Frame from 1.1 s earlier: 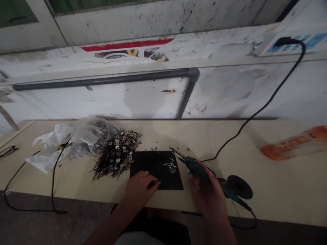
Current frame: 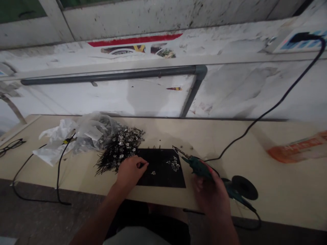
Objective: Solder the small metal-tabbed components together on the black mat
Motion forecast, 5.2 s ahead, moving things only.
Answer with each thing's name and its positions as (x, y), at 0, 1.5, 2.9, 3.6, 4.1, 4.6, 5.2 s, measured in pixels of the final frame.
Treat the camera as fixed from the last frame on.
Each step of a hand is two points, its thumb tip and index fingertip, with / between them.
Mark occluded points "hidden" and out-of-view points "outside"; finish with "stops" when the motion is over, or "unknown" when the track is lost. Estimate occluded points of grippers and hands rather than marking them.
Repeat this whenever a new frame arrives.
green soldering iron: (209, 174) (201, 195) (197, 195) (196, 194) (197, 195) (197, 194) (203, 188)
short black wire: (149, 163) (149, 176) stops
left hand: (145, 164)/(146, 165) (144, 176)/(144, 178) stops
right hand: (211, 169)/(201, 162) (188, 184)/(185, 182) (183, 184)/(182, 181) (181, 183)/(182, 181) (182, 184)/(183, 181) (182, 184)/(183, 181) (193, 178)/(191, 176)

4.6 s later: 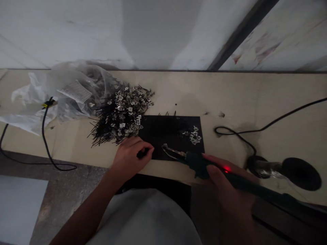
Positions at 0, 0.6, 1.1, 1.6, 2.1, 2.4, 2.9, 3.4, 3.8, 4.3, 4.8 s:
green soldering iron: (226, 176) (238, 170) (238, 160) (233, 159) (235, 154) (250, 150) (254, 149) (251, 150) stops
small metal tab: (165, 146) (164, 146) (161, 148) (128, 124) hidden hidden hidden hidden hidden hidden hidden
small metal tab: hidden hidden hidden hidden hidden hidden hidden (175, 146) (169, 147) (165, 147) (165, 147)
short black wire: (157, 148) (156, 147) (154, 149) (119, 131) hidden hidden hidden hidden hidden hidden hidden
left hand: (150, 147)/(151, 150) (148, 147)/(150, 149) (146, 149)/(150, 150) (108, 138)/(111, 134) (87, 132)/(110, 134) (160, 142)/(168, 146) (176, 137)/(177, 136) (168, 149)/(169, 144) (164, 145)/(165, 144) (155, 131)/(157, 132) (154, 131)/(156, 131)
right hand: (204, 161)/(204, 156) (223, 156)/(218, 152) (227, 147)/(218, 141) (222, 147)/(215, 142) (239, 144)/(224, 138) (267, 142)/(239, 133) (270, 141)/(239, 130) (265, 141)/(236, 131) (266, 142)/(236, 131) (266, 143)/(236, 132) (264, 144)/(236, 133)

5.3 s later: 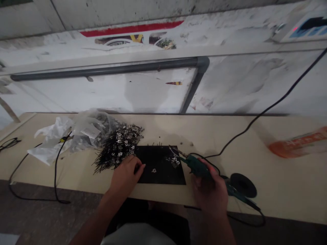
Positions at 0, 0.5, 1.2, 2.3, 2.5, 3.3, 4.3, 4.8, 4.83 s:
green soldering iron: (208, 173) (203, 187) (200, 192) (198, 191) (198, 191) (198, 191) (199, 190) (202, 189) (203, 190)
short black wire: (146, 165) (147, 174) stops
left hand: (142, 165)/(140, 168) (140, 176)/(144, 176) (144, 173)/(145, 177) stops
right hand: (211, 168)/(200, 161) (192, 176)/(188, 173) (186, 181)/(183, 178) (184, 180)/(181, 178) (184, 181)/(182, 178) (184, 180)/(183, 177) (184, 180)/(184, 178) (188, 179)/(188, 177) (189, 179)/(189, 177)

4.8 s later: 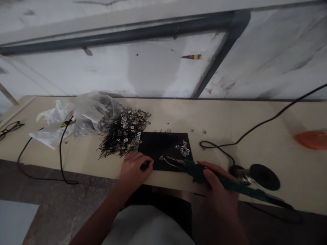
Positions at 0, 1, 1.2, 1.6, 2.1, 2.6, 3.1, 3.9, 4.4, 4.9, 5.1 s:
green soldering iron: (216, 178) (215, 169) (214, 169) (223, 163) (227, 160) stops
small metal tab: (161, 158) (141, 140) hidden hidden hidden hidden hidden hidden hidden hidden hidden
short black wire: (156, 160) (134, 145) hidden hidden hidden hidden hidden hidden hidden hidden hidden
left hand: (150, 160)/(151, 163) (128, 148)/(130, 145) (110, 130)/(110, 126) (142, 153)/(152, 158) (172, 144)/(174, 139) (179, 139)/(180, 140) (159, 164)/(162, 164) (162, 158)/(159, 158) (161, 157)/(162, 157) (160, 146)/(160, 143) (160, 144)/(161, 145)
right hand: (200, 166)/(199, 164) (205, 160)/(201, 157) (206, 160)/(202, 157) (231, 156)/(214, 151) (235, 153)/(216, 144) (235, 152)/(216, 143) (239, 154)/(218, 144) (234, 154)/(217, 145) stops

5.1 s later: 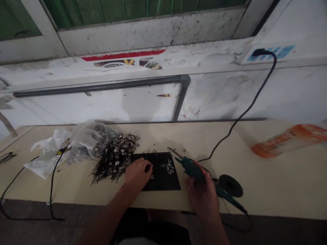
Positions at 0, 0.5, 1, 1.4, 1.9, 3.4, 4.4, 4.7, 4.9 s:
green soldering iron: (201, 174) (202, 179) (200, 184) (198, 181) hidden (198, 186) (196, 196) stops
short black wire: hidden (146, 165) (141, 185) hidden hidden (144, 183) (149, 179) stops
left hand: (150, 165)/(151, 166) (143, 166)/(144, 167) (136, 185)/(138, 187) (145, 178)/(148, 172) (152, 177)/(154, 177) (139, 184)/(141, 184) (143, 179)/(144, 182) stops
right hand: (206, 170)/(195, 163) (204, 175)/(195, 167) (199, 176)/(192, 172) (199, 173)/(192, 171) unknown

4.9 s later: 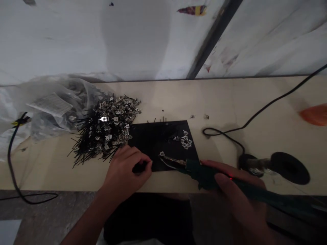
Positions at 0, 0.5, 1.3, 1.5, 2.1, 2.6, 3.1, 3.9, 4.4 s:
green soldering iron: (230, 185) (231, 185) (230, 185) (229, 185) (229, 185) (229, 185) (230, 184) (238, 176) (237, 172)
small metal tab: (162, 154) (162, 154) (162, 154) (162, 154) (162, 154) (162, 154) (162, 154) (159, 157) (154, 163)
short black wire: (155, 159) (155, 159) (156, 159) (156, 159) (156, 158) (156, 159) (155, 158) (152, 159) (147, 164)
left hand: (147, 160)/(148, 164) (148, 160)/(149, 164) (148, 160)/(149, 163) (148, 160)/(149, 163) (147, 160)/(149, 163) (147, 159)/(149, 163) (147, 159)/(149, 162) (142, 160)/(146, 163) (137, 165)/(141, 165)
right hand: (211, 169)/(202, 163) (210, 168)/(202, 163) (211, 170)/(204, 163) (211, 170)/(205, 163) (209, 169)/(204, 163) (208, 169)/(204, 164) (210, 169)/(204, 163) (221, 160)/(208, 154) (227, 161)/(209, 152)

